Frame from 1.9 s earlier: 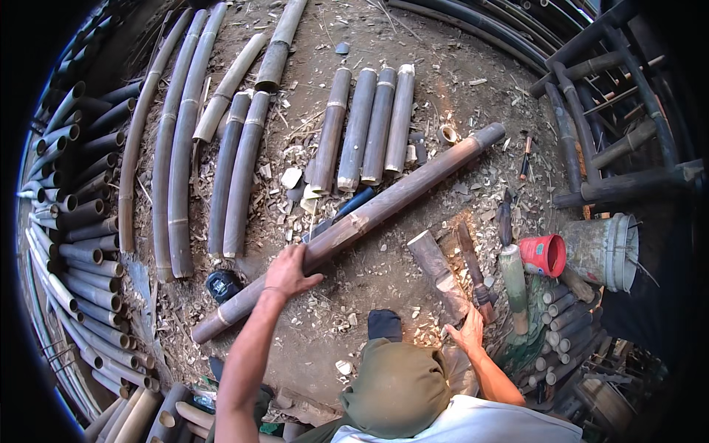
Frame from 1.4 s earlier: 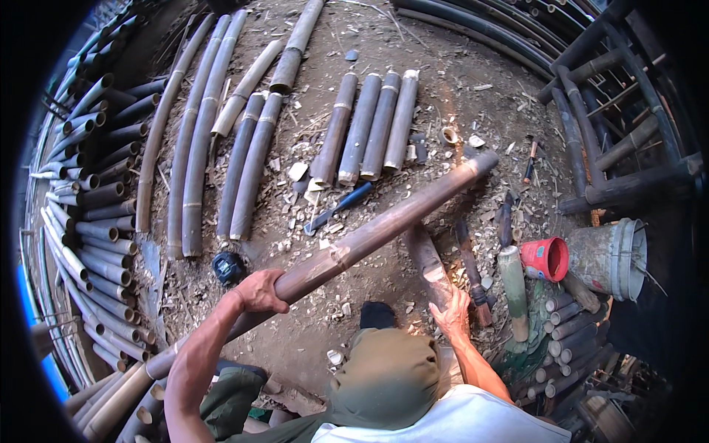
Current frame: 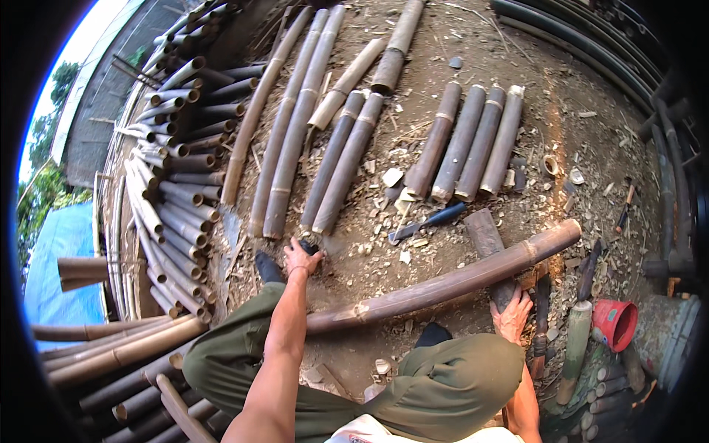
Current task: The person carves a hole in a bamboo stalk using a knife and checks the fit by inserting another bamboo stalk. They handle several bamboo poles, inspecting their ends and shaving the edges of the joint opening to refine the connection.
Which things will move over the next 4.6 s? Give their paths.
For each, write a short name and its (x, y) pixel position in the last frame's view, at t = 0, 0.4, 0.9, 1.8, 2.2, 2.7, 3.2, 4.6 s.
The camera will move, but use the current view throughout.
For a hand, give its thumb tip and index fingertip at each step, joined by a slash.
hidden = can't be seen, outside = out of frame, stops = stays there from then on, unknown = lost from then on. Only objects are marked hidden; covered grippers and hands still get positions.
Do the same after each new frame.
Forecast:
long brown bamboo pole: (438, 290) (438, 290) (438, 290) (440, 281) (448, 275) (459, 273) (445, 267) (469, 273)
wooden support block: (491, 253) (490, 253) (486, 249) (504, 285) stops
black and blue tape measure: (309, 249) (351, 222) (423, 179) stops
left hand: (321, 255)/(293, 236) (362, 236)/(343, 206) (486, 202)/(472, 190) (476, 286)/(481, 269) (542, 255)/(525, 255) (554, 255)/(543, 263) (556, 235)/(543, 243) (526, 273)/(520, 267)
right hand: (495, 306)/(522, 285) (491, 305)/(519, 284) (487, 310)/(516, 289) (382, 369)/(391, 380) (338, 344)/(347, 356) (332, 325)/(339, 337) (327, 305)/(332, 319) (519, 365)/(544, 359)

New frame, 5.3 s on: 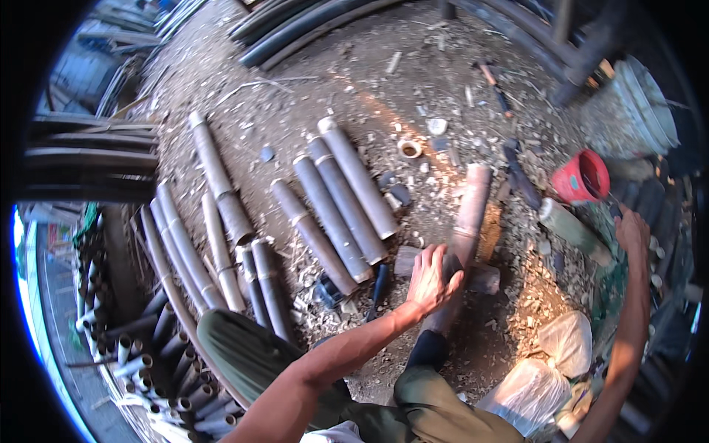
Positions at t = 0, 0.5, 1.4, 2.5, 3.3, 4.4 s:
machete with wooden handle: (613, 205) (538, 269) (459, 323) stops
short brown bamboo piece with node: (314, 237) (286, 248) (288, 233) (266, 239) (283, 206) (258, 208)
short blue-gray bamboo piece: (332, 218) (332, 218) (332, 218) (314, 227) (365, 167) (371, 197)
short dark bamboo piece with node: (347, 200) (347, 200) (347, 200) (347, 200) (321, 203) (250, 200)
short pale-tipped bamboo piece: (358, 178) (358, 178) (358, 178) (358, 178) (358, 178) (339, 213)
left hand: (459, 275)/(441, 244) (345, 300)/(311, 272) (343, 276)/(329, 277) (301, 265)/(316, 270) (371, 269)/(347, 234) (351, 265)/(354, 256)
right hand: (619, 217)/(623, 204) (522, 306)/(534, 302) (371, 299)/(379, 274) (345, 270)/(341, 276) (397, 232)/(408, 192) (395, 238)/(381, 236)

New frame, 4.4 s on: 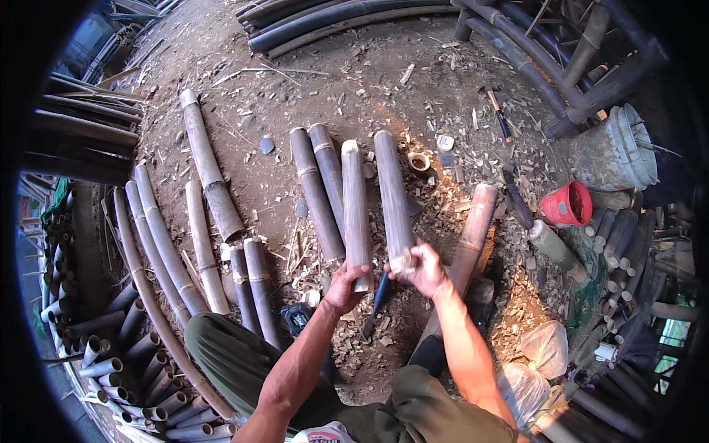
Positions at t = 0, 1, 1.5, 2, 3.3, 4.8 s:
short blue-gray bamboo piece: (393, 202) (398, 185) (399, 217) (449, 227) (440, 212) (391, 261)
short pale-tipped bamboo piece: (356, 214) (365, 187) (368, 220) (394, 208) (375, 231) hidden
left hand: (366, 267)/(366, 259) (340, 177)/(377, 187) (388, 281)/(377, 269) (395, 241)/(390, 183) (385, 220)/(385, 213) (414, 178)/(406, 173)
right hand: (414, 244)/(395, 241) (421, 173)/(394, 198) (396, 289)/(398, 274) (401, 227)/(414, 190) (431, 219)/(437, 206) (388, 353)/(379, 328)

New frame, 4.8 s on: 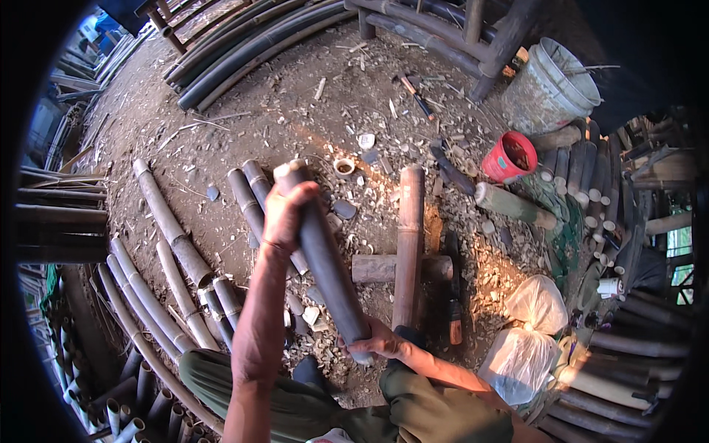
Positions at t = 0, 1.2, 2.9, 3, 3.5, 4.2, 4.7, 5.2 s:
machete with wooden handle: (454, 290) (454, 290) (502, 266) (504, 263) (497, 253) (487, 263) (495, 261) (388, 169)
short blue-gray bamboo piece: (325, 264) (363, 249) (401, 264) (405, 255) (424, 235) (427, 235) (343, 180) (368, 174)
left hand: (314, 185)/(312, 182) (391, 264)/(358, 231) (411, 346)/(347, 264) (416, 338)/(353, 252) (435, 327)/(378, 234) (433, 330)/(384, 244) (386, 199)/(361, 189) (391, 201)/(393, 210)
right hand: (350, 350)/(340, 329) (441, 313)/(461, 291) (487, 306)/(488, 306) (489, 304)/(490, 304) (488, 289)/(486, 286) (499, 277)/(501, 270) (519, 285)/(516, 266) (473, 224)/(481, 200)

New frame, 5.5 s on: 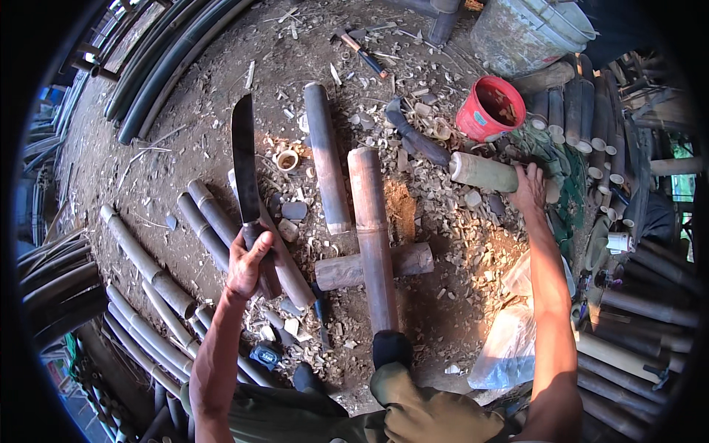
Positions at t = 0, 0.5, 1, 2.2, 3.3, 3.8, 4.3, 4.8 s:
machete with wooden handle: (246, 183) (324, 232) (325, 240) (330, 240) (329, 240) (328, 254) (336, 285) (336, 289)
thick green bamboo mallet: (498, 177) (529, 236) (515, 218) (465, 198) (460, 236) (524, 236) (497, 242) (473, 237)
left hand: (274, 232)/(274, 229) (306, 240)/(279, 234) (310, 251)/(288, 243) (313, 249)/(296, 245) (317, 247)/(290, 242) (310, 267)/(292, 252) (306, 297)/(298, 288) (307, 300)/(296, 293)
right hand: (517, 196)/(526, 163) (529, 279)/(535, 234) (519, 292)/(512, 239) (451, 268)/(465, 222) (459, 297)/(484, 250) (502, 299)/(515, 256) (489, 306)/(504, 255) (476, 315)/(492, 249)

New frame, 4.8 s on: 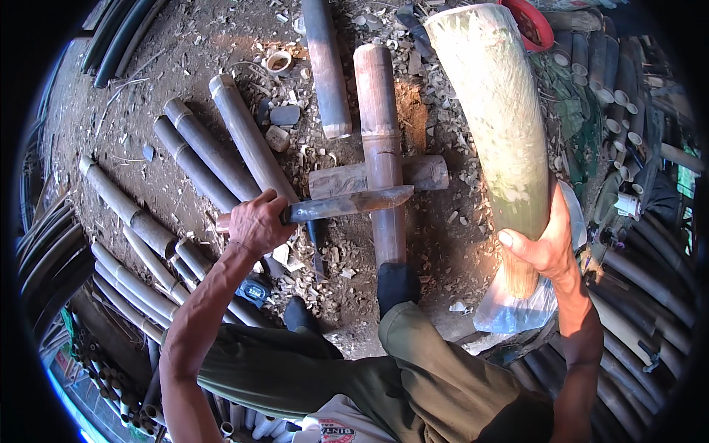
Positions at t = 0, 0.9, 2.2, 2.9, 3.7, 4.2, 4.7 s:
machete with wooden handle: (327, 207) (328, 197) (326, 187) (310, 136) (317, 143) (324, 140) (321, 145)
thick green bamboo mallet: (504, 138) (417, 338) (392, 300) (451, 263) (555, 153) (525, 148) (516, 142)
left hand: (292, 221)/(280, 213) (291, 209)/(284, 201) (287, 202)/(279, 193) (290, 160)/(272, 166) (291, 156)/(260, 153) stops
right hand: (508, 236)/(521, 159) (451, 266)/(430, 264) (452, 275)/(434, 245) (484, 319)/(490, 266) (540, 254)/(545, 191) (517, 243)/(520, 177) (501, 229)/(516, 162)

